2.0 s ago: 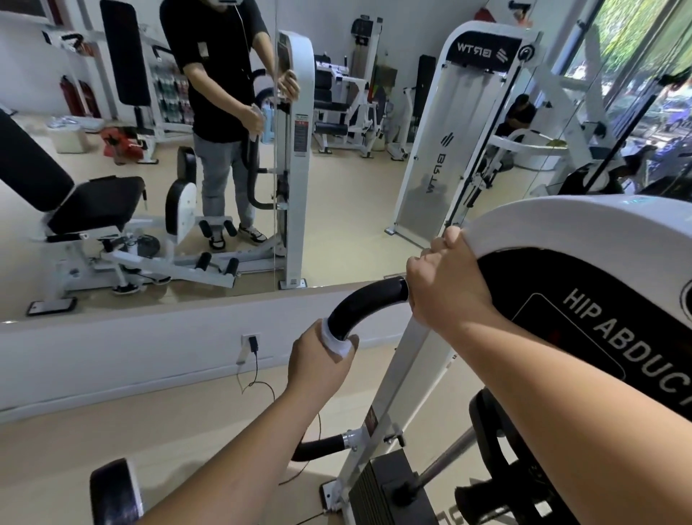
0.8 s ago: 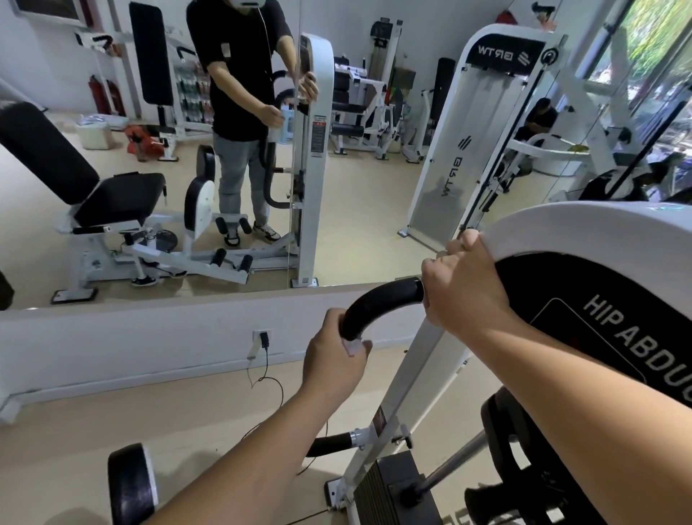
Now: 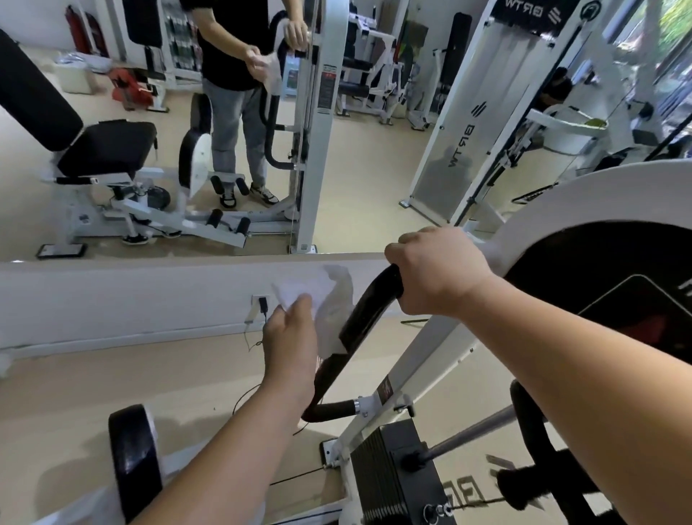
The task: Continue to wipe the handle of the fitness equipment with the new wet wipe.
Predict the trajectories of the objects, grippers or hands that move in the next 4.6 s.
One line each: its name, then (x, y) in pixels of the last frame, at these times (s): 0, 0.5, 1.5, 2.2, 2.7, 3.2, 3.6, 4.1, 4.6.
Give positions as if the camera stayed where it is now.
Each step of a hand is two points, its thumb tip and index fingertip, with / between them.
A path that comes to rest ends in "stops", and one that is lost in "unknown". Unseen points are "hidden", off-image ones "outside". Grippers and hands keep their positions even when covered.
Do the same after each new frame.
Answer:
white wet wipe: (322, 303) (363, 310) (367, 326) (354, 350) (346, 364) (350, 355) (353, 346) (358, 333) (367, 319)
left hand: (305, 296)/(315, 310) (366, 325)/(364, 299) (404, 312)/(372, 320) (351, 277)/(380, 307) (329, 326)/(351, 362) (319, 326)/(344, 345) (350, 302)/(368, 304) (394, 348)/(352, 286) (380, 324)/(371, 301)
right hand: (403, 281)/(405, 272) (403, 284)/(403, 271) (397, 296)/(401, 270) (400, 281)/(404, 271) stops

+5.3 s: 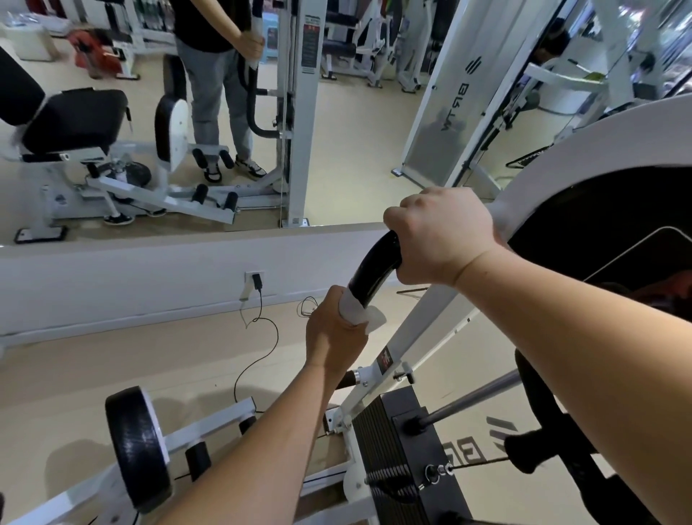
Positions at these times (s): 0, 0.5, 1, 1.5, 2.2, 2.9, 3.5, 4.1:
white wet wipe: (358, 311) (328, 321) (355, 329) (351, 338) (327, 333) (328, 332) (327, 333) (309, 352)
left hand: (367, 317)/(353, 311) (341, 342)/(326, 310) (338, 324)/(351, 331) (339, 346)/(335, 326) (307, 340)/(313, 332) (339, 360)/(341, 320) (329, 364)/(340, 326) (311, 379)/(327, 354)
right hand: (407, 246)/(405, 236) (410, 248)/(411, 239) (409, 244)/(411, 237) (408, 246)/(408, 238) (409, 248)/(404, 237) (352, 300)/(356, 308) (342, 293)/(350, 307) (347, 295)/(351, 309)

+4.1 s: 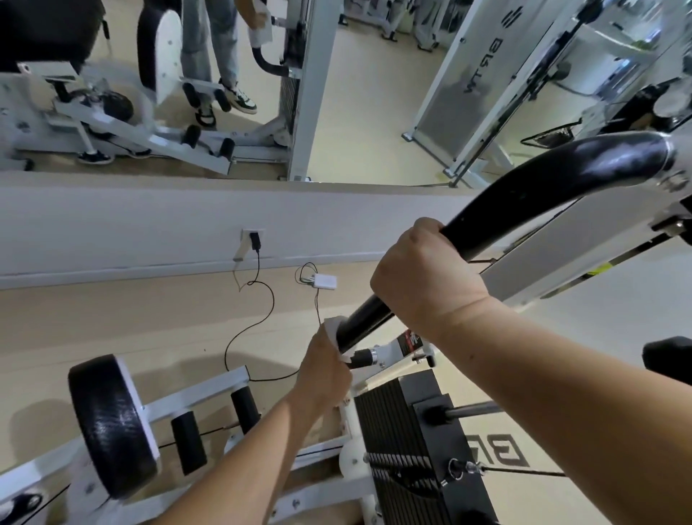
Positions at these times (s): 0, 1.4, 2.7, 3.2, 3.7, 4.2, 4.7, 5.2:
white wet wipe: (334, 330) (315, 343) (313, 347) (306, 369) (336, 402) (342, 363) (334, 368) (309, 370)
left hand: (335, 362)/(358, 334) (325, 369)/(336, 355) (319, 381)/(334, 347) (314, 372)/(307, 364) (318, 374)/(320, 379) (311, 351)/(310, 354) (316, 365)/(316, 359) (308, 361)/(315, 361)
right hand: (426, 262)/(419, 282) (383, 311)/(369, 315) (381, 318)/(365, 320) (378, 309)/(365, 316) (376, 308)/(367, 312) (371, 311)/(369, 314) (381, 308)/(373, 314) (385, 310)/(377, 314)

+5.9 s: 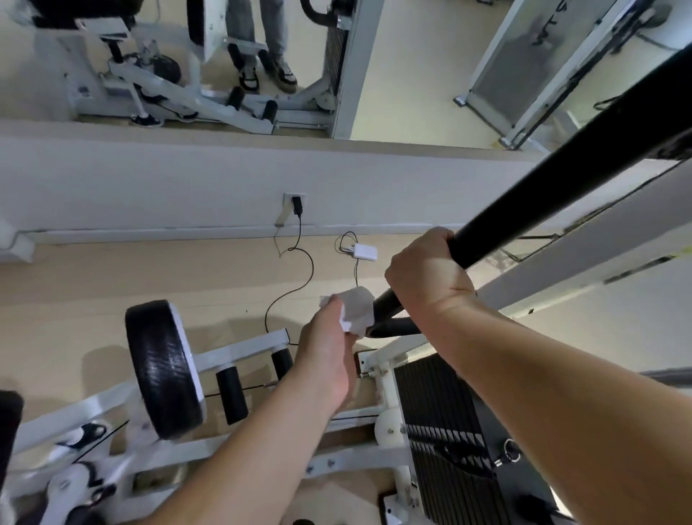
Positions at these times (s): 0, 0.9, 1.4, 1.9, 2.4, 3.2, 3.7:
white wet wipe: (354, 310) (395, 375) (379, 330) hidden hidden (381, 317) (417, 342)
left hand: (343, 296)/(348, 299) (393, 372)/(393, 368) (364, 348)/(359, 331) (358, 380)/(362, 369) (372, 368)/(380, 356) (398, 346)/(418, 305) (390, 335)/(395, 317)
right hand: (450, 262)/(435, 271) (404, 359)/(394, 371) (388, 347)/(374, 326) (401, 336)/(390, 324) (414, 330)/(404, 323) (391, 347)/(395, 306) (446, 379)/(473, 348)

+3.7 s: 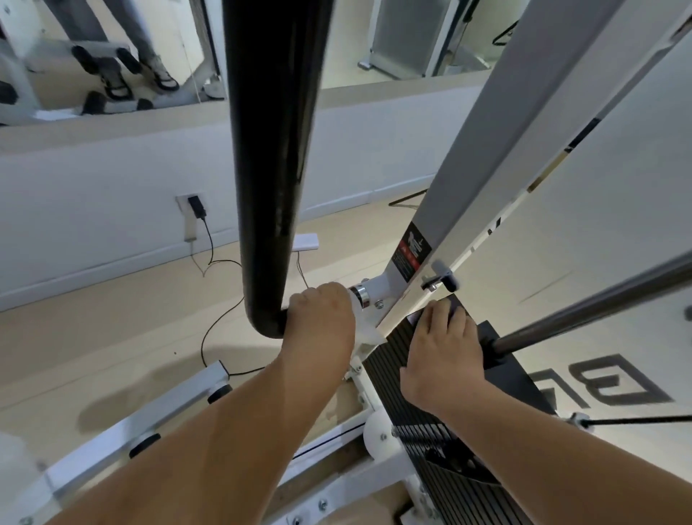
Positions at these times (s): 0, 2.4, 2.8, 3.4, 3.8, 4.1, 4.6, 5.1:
white wet wipe: (360, 319) (335, 317) (300, 331) (312, 350) (357, 366) (364, 354) (369, 365) (364, 269)
left hand: (320, 323)/(322, 296) (330, 307)/(362, 294) (299, 337)/(321, 312) (303, 351)/(327, 337) (348, 345)/(350, 349) (356, 329)/(364, 325) (373, 337)/(377, 350) (383, 293)/(371, 284)
right hand: (413, 356)/(436, 303) (402, 328)/(433, 289) (403, 330)/(434, 291) (403, 332)/(437, 293) (400, 332)/(435, 293) (387, 371)/(391, 334) (390, 340)/(401, 347) (386, 333)/(402, 346)

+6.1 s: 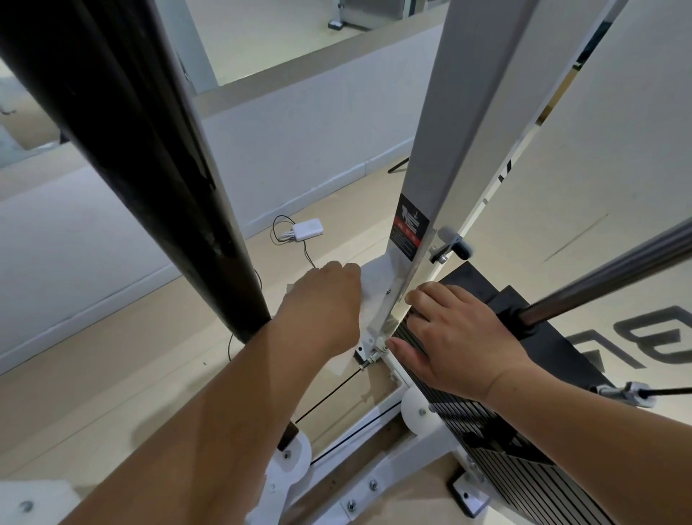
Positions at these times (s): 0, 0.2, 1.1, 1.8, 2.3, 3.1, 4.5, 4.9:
white wet wipe: (371, 286) (373, 281) (377, 273) (323, 316) (287, 337) (245, 316) (218, 281) (221, 243)
left hand: (338, 310)/(349, 285) (336, 307)/(347, 278) (344, 300)/(348, 277) (269, 363)/(272, 345) (287, 424)/(300, 409) (241, 393)/(242, 354) (188, 301)/(180, 303) (246, 258)/(247, 249)
right hand: (394, 334)/(425, 331) (393, 333)/(425, 331) (396, 337)/(430, 332) (395, 337)/(423, 327) (292, 360)/(268, 324) (238, 339)/(246, 341) (273, 289)/(274, 288) (240, 290)/(239, 285)

